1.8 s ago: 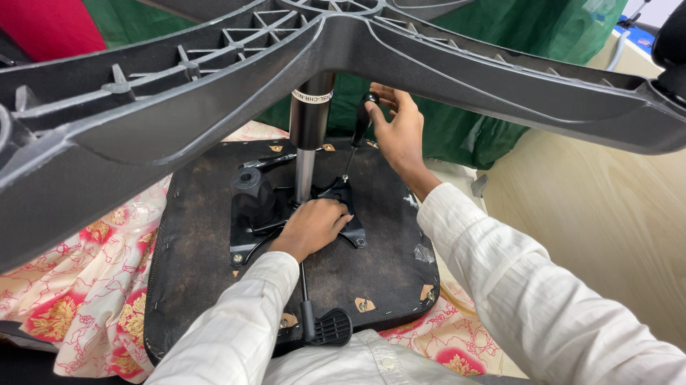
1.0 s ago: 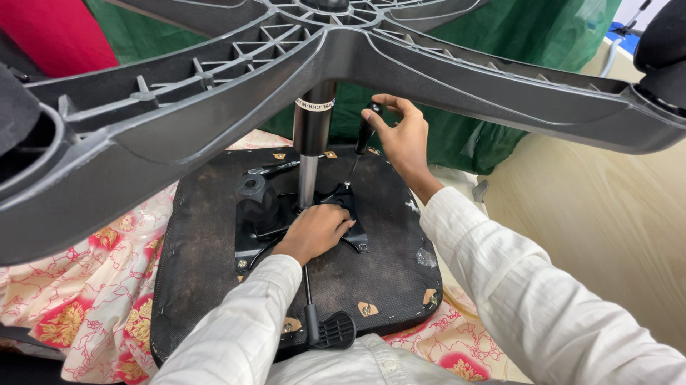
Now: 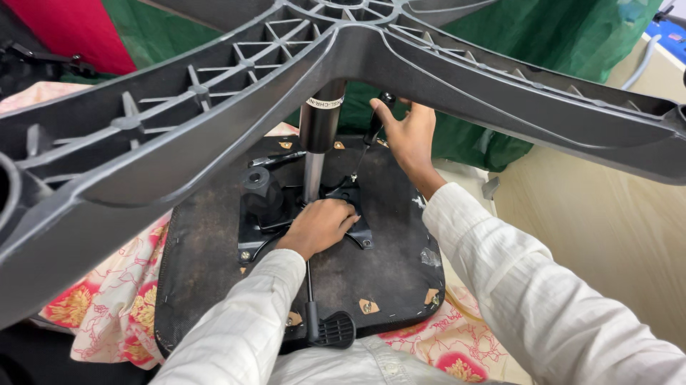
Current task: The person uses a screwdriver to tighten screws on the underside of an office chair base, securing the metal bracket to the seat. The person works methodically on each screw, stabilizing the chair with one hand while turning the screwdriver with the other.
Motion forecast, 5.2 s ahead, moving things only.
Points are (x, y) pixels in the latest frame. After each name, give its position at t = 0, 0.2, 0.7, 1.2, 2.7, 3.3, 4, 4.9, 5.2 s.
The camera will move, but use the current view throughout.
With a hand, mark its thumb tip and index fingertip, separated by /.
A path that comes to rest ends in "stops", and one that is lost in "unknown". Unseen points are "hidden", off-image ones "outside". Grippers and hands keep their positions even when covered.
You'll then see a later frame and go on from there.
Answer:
black-handled screwdriver: (371, 136) (372, 137) (372, 139) (377, 138) (375, 140) (371, 137) (369, 133) (366, 130) (403, 139)
left hand: (358, 219)/(352, 219) (358, 218)/(352, 220) (359, 218)/(352, 218) (361, 218)/(354, 218) (360, 219)/(354, 220) (360, 221)/(356, 218) (359, 183)/(346, 170) (351, 188)/(347, 167) (353, 180)/(346, 170)
right hand: (376, 105)/(399, 95) (380, 102)/(396, 93) (375, 115)/(396, 112) (381, 110)/(405, 103) (380, 110)/(395, 98) (382, 101)/(387, 90) (381, 93)/(389, 85) (370, 103)/(380, 90) (439, 118)/(443, 112)

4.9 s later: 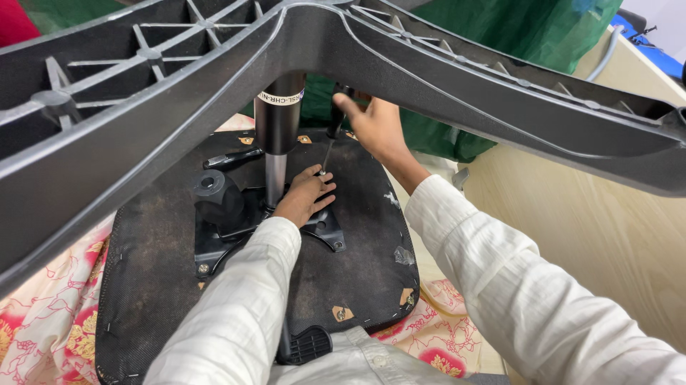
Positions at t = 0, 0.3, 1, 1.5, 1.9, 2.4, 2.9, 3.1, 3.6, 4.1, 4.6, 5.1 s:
black-handled screwdriver: (334, 127) (375, 134) (361, 190) (352, 194) stops
right hand: (337, 98)/(348, 82) (412, 111)/(415, 104) (377, 208)/(385, 192) (369, 218)/(372, 192) stops

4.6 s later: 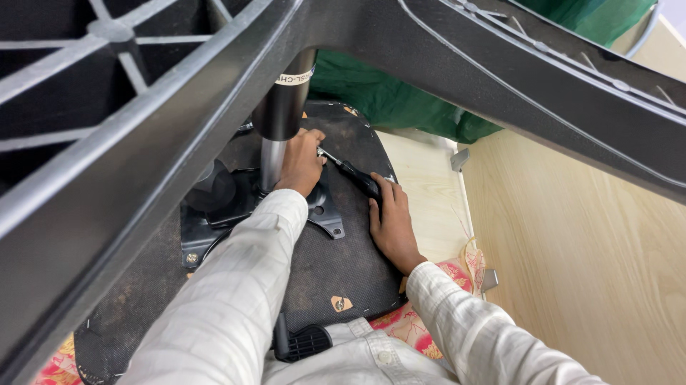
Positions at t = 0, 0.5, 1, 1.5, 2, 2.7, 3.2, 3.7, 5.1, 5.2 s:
left hand: (323, 156)/(323, 140) (319, 155)/(323, 144) (317, 155)/(325, 133) (318, 153)/(318, 149) (317, 157)/(320, 135) (323, 159)/(315, 142) (311, 149)/(315, 143) (319, 153)/(315, 144) (320, 152)/(322, 147) (316, 149)/(323, 147)
right hand: (372, 201)/(375, 173) (372, 202)/(375, 174) (372, 203)/(374, 174) (371, 203)/(374, 175) (371, 202)/(385, 183) stops

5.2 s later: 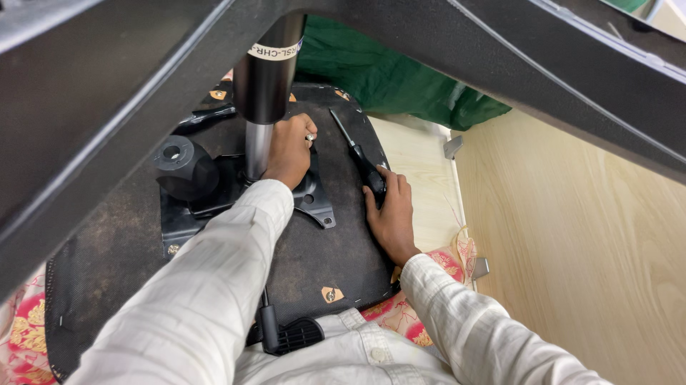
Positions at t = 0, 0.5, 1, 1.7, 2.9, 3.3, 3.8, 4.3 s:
small silver screw: (310, 138) (310, 137) (308, 139) hidden (324, 139) (328, 157) (346, 202) (334, 235)
left hand: (307, 136)/(315, 134) (304, 135)/(307, 133) (311, 138)/(310, 134) (316, 141)/(306, 131) (335, 141)/(311, 125) (342, 157)/(317, 151) (348, 189)/(342, 187) (345, 222)/(339, 221)
right hand: (367, 189)/(380, 168) (366, 189)/(379, 168) (365, 190)/(379, 169) (365, 190)/(379, 169) (367, 192)/(381, 169) (367, 198)/(380, 172) (353, 197)/(361, 179) (342, 231)/(338, 216)

